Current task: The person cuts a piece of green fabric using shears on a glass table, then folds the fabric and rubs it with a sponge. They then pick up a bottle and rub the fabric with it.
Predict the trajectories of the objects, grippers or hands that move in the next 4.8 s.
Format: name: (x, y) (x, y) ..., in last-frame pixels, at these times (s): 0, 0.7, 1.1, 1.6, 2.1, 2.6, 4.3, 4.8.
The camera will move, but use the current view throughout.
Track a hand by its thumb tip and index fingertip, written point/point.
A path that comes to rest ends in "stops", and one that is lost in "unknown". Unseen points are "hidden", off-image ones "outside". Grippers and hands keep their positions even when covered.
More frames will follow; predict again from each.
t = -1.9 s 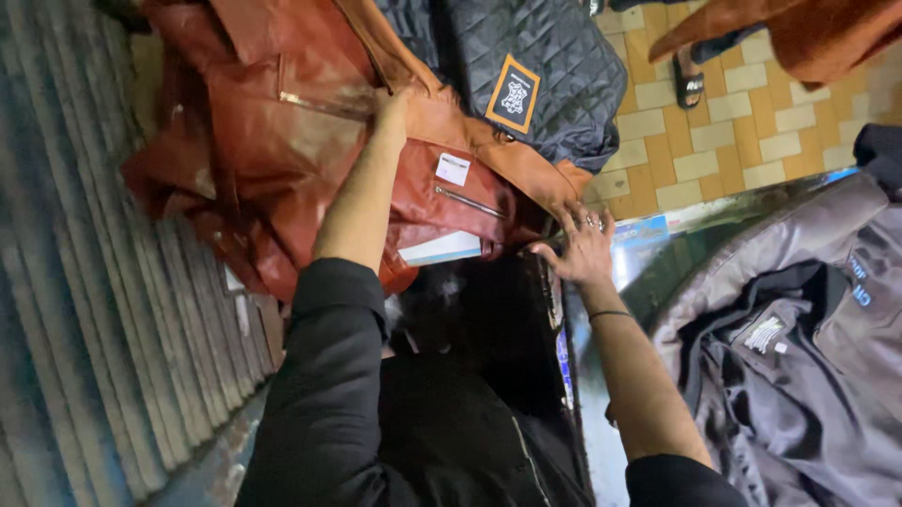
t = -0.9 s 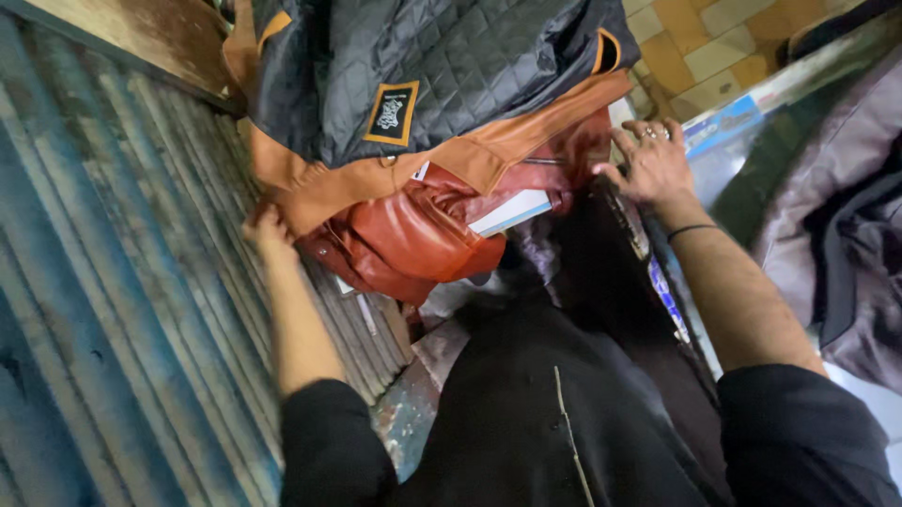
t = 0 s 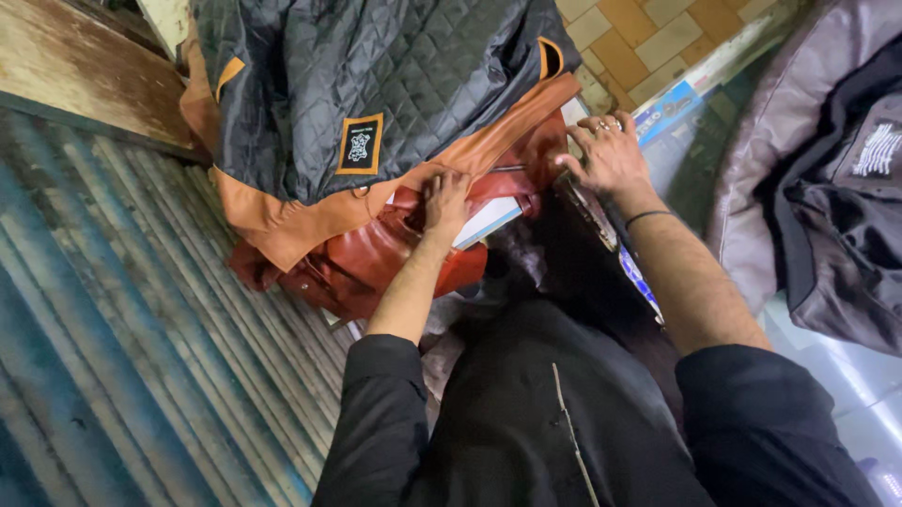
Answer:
tan leather jacket with black quilted lining: (388, 92) (414, 65) hidden hidden hidden hidden hidden hidden
left hand: (471, 201)/(468, 177) (514, 243)/(522, 237) (509, 353)/(522, 328) (511, 334)/(522, 313) (691, 457)/(710, 457) outside outside outside
right hand: (558, 158)/(569, 129) (573, 173)/(595, 146) (582, 176)/(603, 153) (495, 221)/(507, 210) outside outside unknown

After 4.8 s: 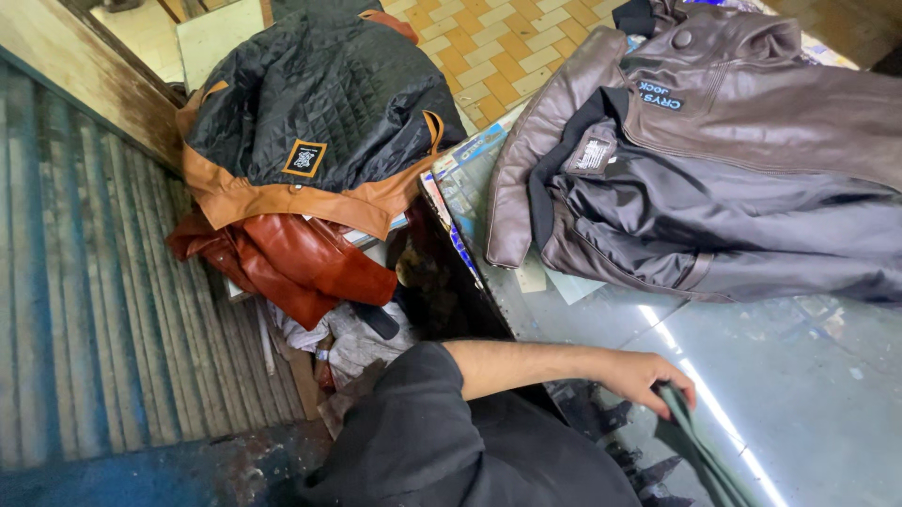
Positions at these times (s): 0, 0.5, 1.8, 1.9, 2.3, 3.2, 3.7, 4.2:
piece of green fabric: (705, 453) outside outside outside outside outside outside outside
left hand: (668, 422)/(692, 416) (771, 454)/(786, 439) (743, 481)/(749, 476) (735, 485)/(738, 474) (746, 446)/outside (727, 423)/(750, 506) (738, 426)/(768, 506) (761, 446)/outside
right hand: (803, 467)/(835, 460) outside outside outside outside/(722, 487) (675, 501)/(693, 486) outside outside

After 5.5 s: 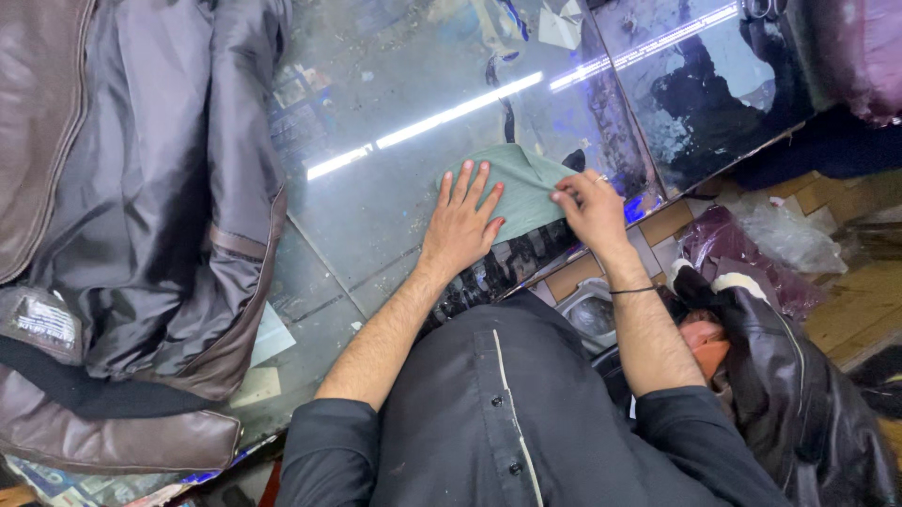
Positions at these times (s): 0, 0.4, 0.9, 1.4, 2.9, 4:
piece of green fabric: (510, 190) (513, 188) (522, 190) (519, 182) (527, 160) (527, 160)
yellow sponge with red-brown stain: hidden hidden hidden hidden outside (681, 64)
left hand: (502, 222)/(500, 184) (502, 222)/(500, 184) (503, 221)/(501, 185) (506, 221)/(504, 185) (518, 211)/(496, 173) (487, 206)/(456, 183)
right hand: (552, 195)/(560, 186) (562, 185)/(571, 175) (584, 154)/(588, 151) (559, 175)/(558, 156) outside (709, 74)/(697, 76)

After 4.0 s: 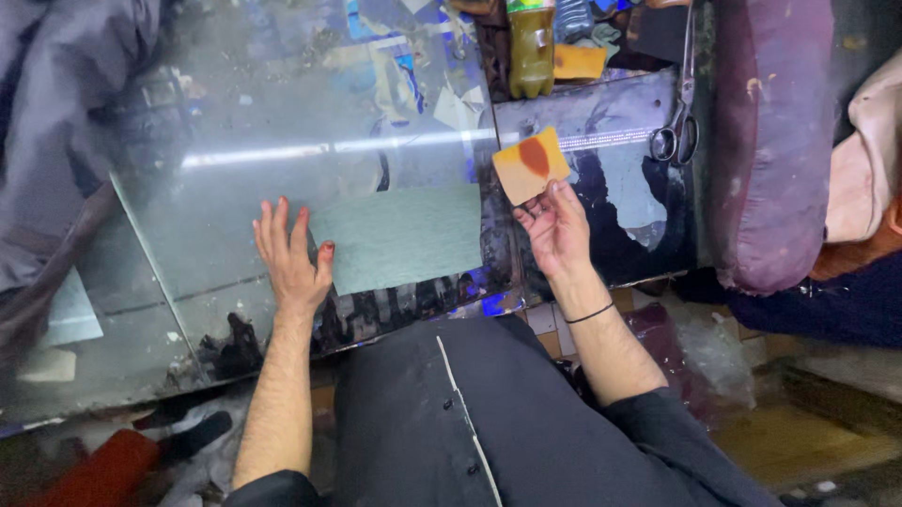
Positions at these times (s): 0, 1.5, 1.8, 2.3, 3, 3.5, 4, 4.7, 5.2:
yellow sponge with red-brown stain: (531, 166) (374, 280) (367, 279) (352, 268) (360, 271) (390, 236) (410, 203) (391, 196) (382, 192)
left hand: (331, 241)/(305, 209) (351, 272)/(361, 258) (343, 279)/(346, 261) (333, 277)/(335, 267) (346, 273)/(347, 259) (372, 237)/(372, 217) (392, 217)/(384, 204) (309, 197)/(291, 165) (317, 202)/(297, 184)
right hand: (558, 184)/(549, 183) (406, 302)/(394, 305) (400, 300)/(406, 289) (392, 291)/(391, 294) (375, 291)/(390, 275) (418, 251)/(427, 235) (433, 218)/(456, 199) (411, 194)/(417, 174) (401, 193)/(408, 173)

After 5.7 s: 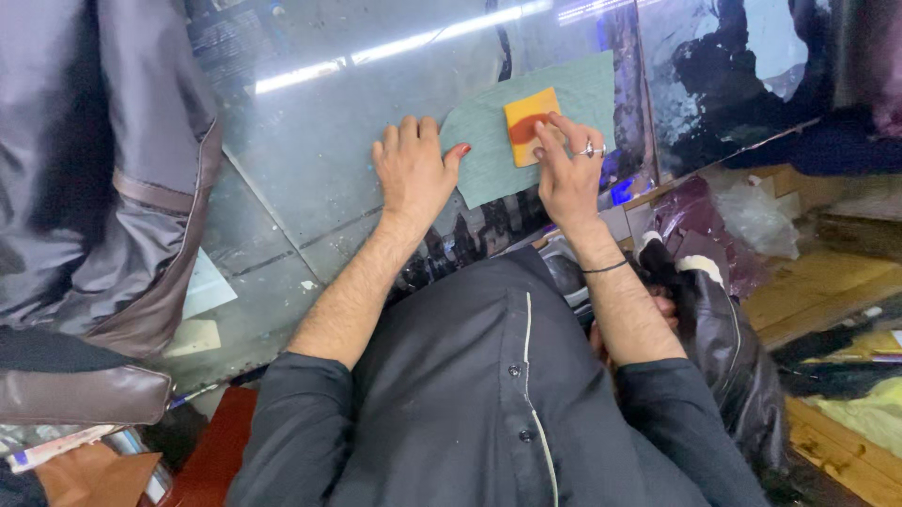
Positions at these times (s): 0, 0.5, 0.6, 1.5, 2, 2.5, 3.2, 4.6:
piece of green fabric: (524, 130) (529, 127) (531, 127) (547, 125) (548, 130) (553, 132) (540, 142) (549, 145)
yellow sponge with red-brown stain: (534, 127) (535, 130) (538, 130) (586, 130) (595, 137) (600, 119) hidden hidden
left hand: (462, 150)/(433, 136) (474, 144)/(458, 145) (487, 154)/(464, 131) (556, 157)/(572, 107) (570, 148)/(573, 107) (581, 146)/(596, 102) (565, 158)/(586, 107) (553, 175)/(562, 152)
right hand: (543, 150)/(539, 125) (541, 161)/(532, 131) (542, 161)/(534, 132) (625, 148)/(642, 114) (635, 132)/(646, 131) (596, 183)/(623, 146) (586, 168)/(601, 157) (590, 192)/(613, 160)

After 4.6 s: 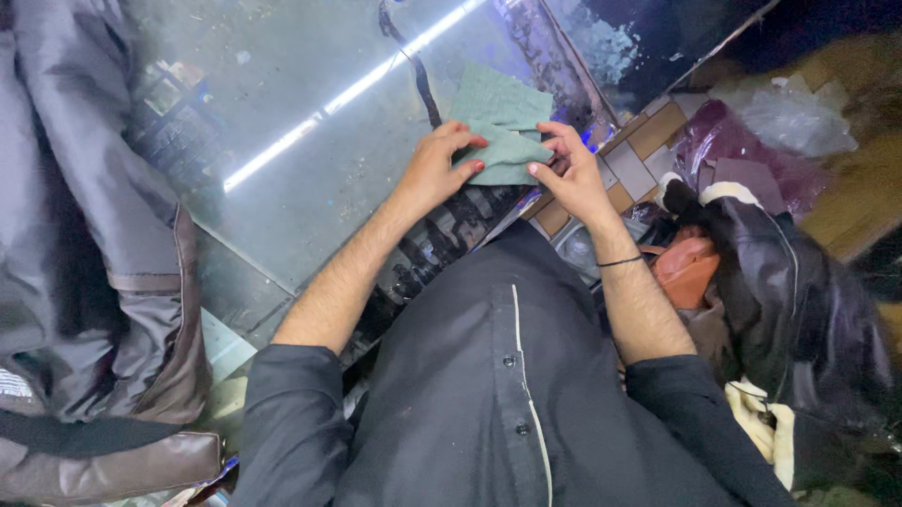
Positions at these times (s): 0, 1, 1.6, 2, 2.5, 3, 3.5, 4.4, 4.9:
piece of green fabric: (500, 130) (493, 125) (489, 126) (487, 124) (484, 115) (485, 118) (469, 111) (492, 168) (496, 166)
left hand: (482, 166)/(483, 142) (466, 178)/(466, 164) (464, 160)/(457, 152) (463, 160)/(457, 143) (470, 143)/(487, 96) (467, 140)/(482, 95) (468, 168)/(472, 148) (473, 149)/(480, 146) (474, 166)/(487, 140)
right hand: (532, 168)/(543, 130) (527, 175)/(527, 163) (515, 154)/(519, 145) (516, 152)/(520, 141) (485, 164)/(485, 132) (488, 163)/(493, 135) (500, 100)/(503, 67) (511, 167)/(503, 153) (505, 168)/(508, 162)

